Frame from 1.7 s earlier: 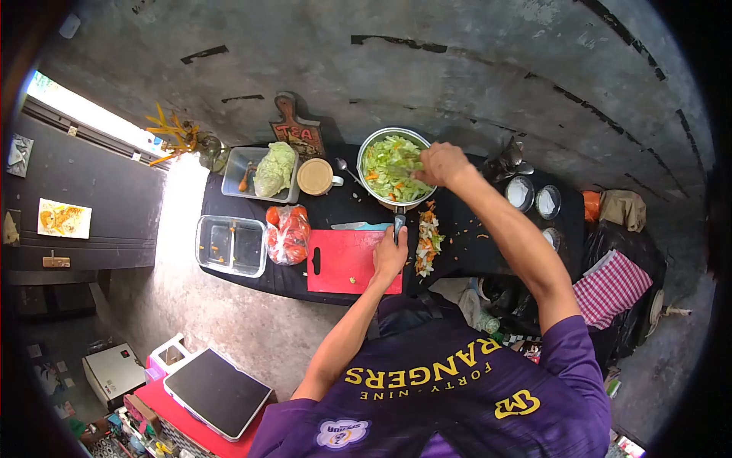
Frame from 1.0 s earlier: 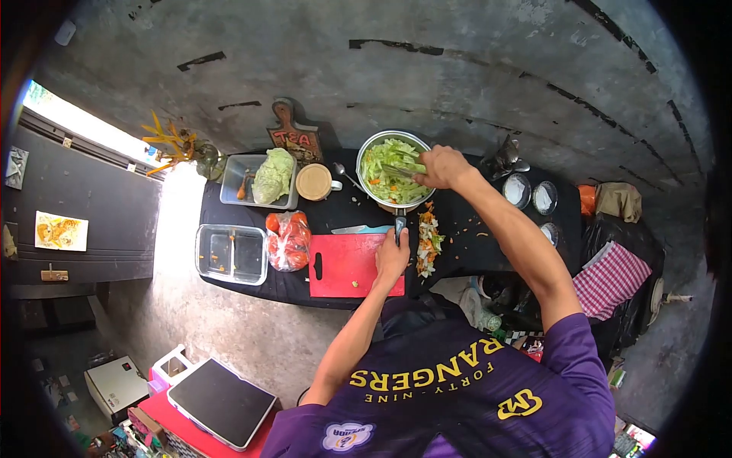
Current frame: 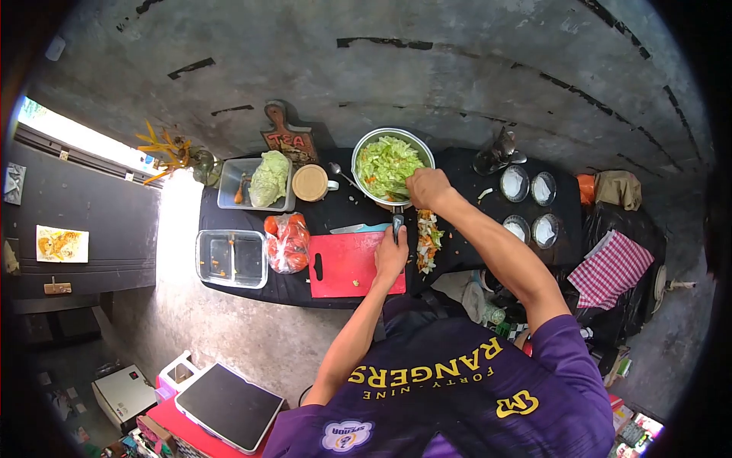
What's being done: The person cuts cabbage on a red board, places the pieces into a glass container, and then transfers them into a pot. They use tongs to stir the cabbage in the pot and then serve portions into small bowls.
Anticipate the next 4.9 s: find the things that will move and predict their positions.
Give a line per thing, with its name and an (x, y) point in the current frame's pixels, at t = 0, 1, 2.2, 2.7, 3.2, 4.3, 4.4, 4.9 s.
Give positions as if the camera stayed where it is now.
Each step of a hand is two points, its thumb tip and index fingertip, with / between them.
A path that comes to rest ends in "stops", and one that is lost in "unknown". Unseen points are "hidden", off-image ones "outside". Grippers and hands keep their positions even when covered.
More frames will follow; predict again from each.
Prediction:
metal tongs: (405, 191) (436, 193) (416, 187) (442, 215) (518, 260) (533, 249) (531, 247) (537, 248)
left hand: (403, 228)/(397, 232) (403, 228)/(396, 232) (402, 228)/(395, 230) (401, 235)/(399, 237) (416, 265)/(394, 252) (515, 254)/(511, 234) (512, 254)/(508, 234) (482, 256)/(481, 239)
right hand: (414, 204)/(415, 189) (433, 189)/(438, 205) (423, 192)/(430, 195) (442, 217)/(435, 219) (522, 265)/(512, 265) (535, 253)/(534, 258) (534, 252)/(533, 261) (540, 249)/(532, 257)

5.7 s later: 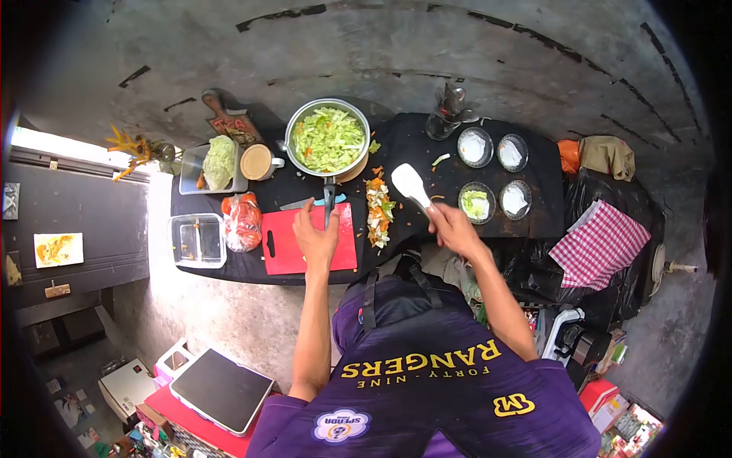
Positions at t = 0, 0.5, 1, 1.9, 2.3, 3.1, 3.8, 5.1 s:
metal tongs: (423, 202) (338, 166) (330, 146) (325, 149) (335, 133) (322, 132) (325, 120) (327, 136)
left hand: (329, 213)/(308, 199) (336, 214)/(341, 221) (331, 211)/(334, 216) stops
right hand: (431, 209)/(427, 215) (345, 169)/(349, 168) (340, 156)/(341, 156) (332, 161)/(336, 160) (343, 146)/(353, 138) (337, 136)/(340, 129) (338, 122)/(339, 117) (340, 145)/(350, 132)

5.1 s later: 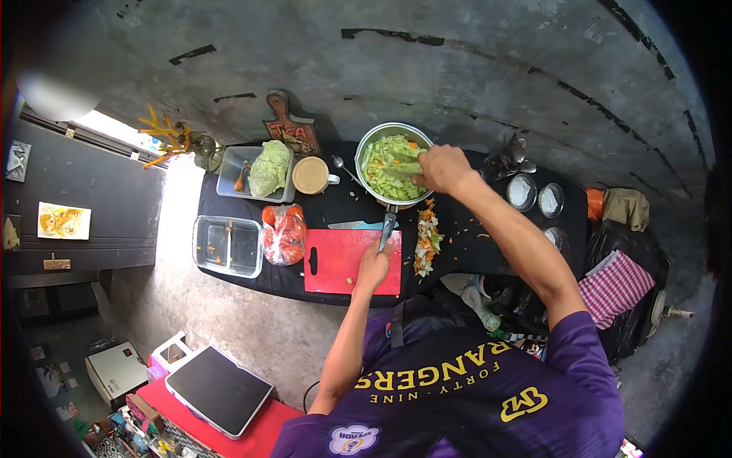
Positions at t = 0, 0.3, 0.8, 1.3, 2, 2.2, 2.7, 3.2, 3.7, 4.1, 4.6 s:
metal tongs: (407, 168) (400, 183) (399, 181) (404, 183) (428, 188) (430, 191) (477, 231) (530, 254) stops
left hand: (389, 240)/(389, 249) (389, 240)/(389, 250) (389, 240)/(389, 249) (390, 241)/(389, 250) (393, 242)/(392, 252) (396, 242)/(392, 246) (383, 253)/(359, 241) (518, 268)/(514, 249) (513, 252)/(516, 232) (512, 248)/(508, 236) (511, 246)/(505, 238)
right hand: (421, 180)/(430, 168) (409, 193)/(420, 184) (407, 192)/(418, 189) (412, 190)/(421, 188) (428, 193)/(434, 200) (429, 193)/(428, 205) (479, 225)/(467, 229) (533, 265)/(528, 263) (534, 267)/(532, 263) (536, 267)/(535, 258) (536, 269)/(539, 254)

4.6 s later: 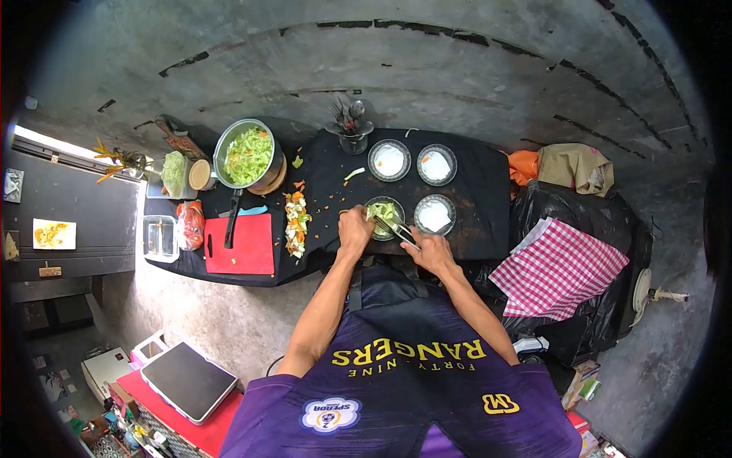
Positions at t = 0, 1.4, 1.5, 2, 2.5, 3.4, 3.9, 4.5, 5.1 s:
metal tongs: (401, 232) (406, 228) (406, 232) (397, 229) (273, 183) (249, 157) (237, 149) (243, 149) (249, 161)
left hand: (370, 219)/(365, 212) (386, 235)/(386, 220) (381, 231)/(380, 220) (346, 216)/(346, 209) (238, 219)/(217, 207) (241, 216)/(241, 214) (242, 216)/(241, 215) (243, 217)/(242, 217) (242, 216)/(234, 207)
right hand: (405, 245)/(413, 227) (405, 226)/(407, 242) (406, 222)/(406, 244) (397, 227)/(396, 239) (279, 197)/(289, 182) (251, 168)/(265, 165) (242, 161)/(255, 156) (247, 159)/(258, 159) (245, 156)/(248, 169)

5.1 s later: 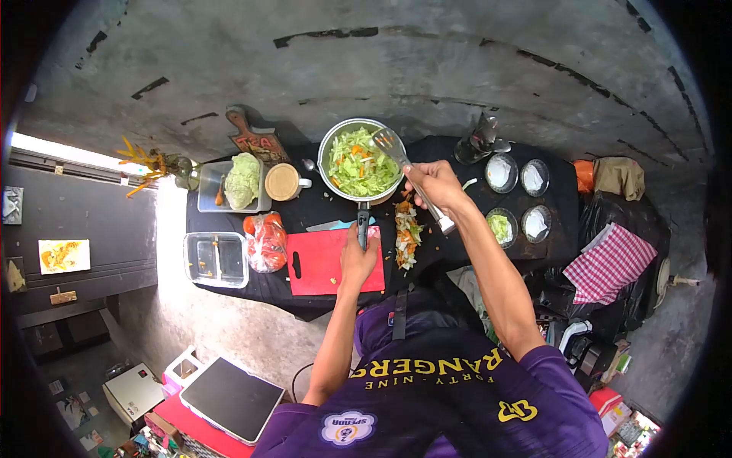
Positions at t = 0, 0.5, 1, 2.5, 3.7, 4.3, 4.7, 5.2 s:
metal tongs: (409, 175) (477, 209) (529, 248) (527, 249) (453, 200) (378, 195) (372, 204) (379, 179)
left hand: (378, 235)/(357, 224) (425, 236)/(407, 216) (503, 232)/(491, 221) (498, 237)/(496, 231) (370, 237)/(351, 229) (371, 234)/(368, 236) stops
right hand: (406, 168)/(406, 184) (479, 207)/(472, 218) (530, 249)/(523, 261) (533, 243)/(523, 262) (467, 213)/(462, 201) (357, 198)/(361, 201) (352, 190)/(359, 190) (370, 174)/(379, 180)

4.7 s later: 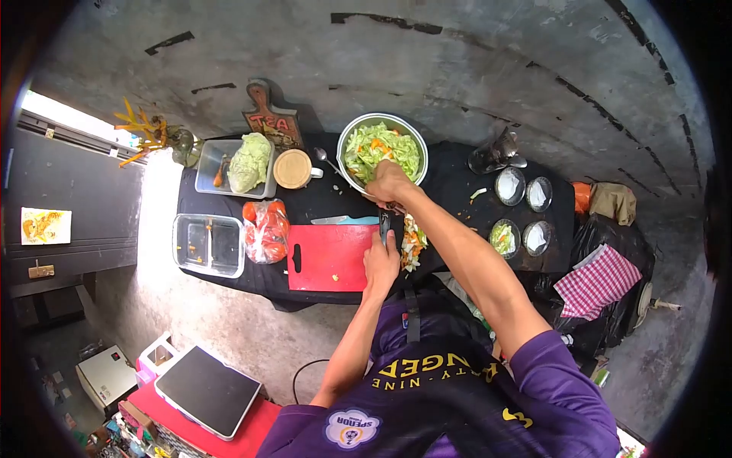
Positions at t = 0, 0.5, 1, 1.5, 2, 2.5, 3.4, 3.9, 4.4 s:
metal tongs: (391, 203) (405, 178) (412, 176) (419, 173) (385, 180) (362, 172) (402, 180) (404, 167) (371, 169)
right hand: (372, 186)/(379, 187) (397, 172)/(405, 179) (412, 180)/(419, 188) (418, 175)/(424, 187) (391, 197)/(387, 179) (362, 183)/(365, 165) (407, 190)/(405, 172) (422, 184)/(423, 162) (392, 187)/(386, 173)

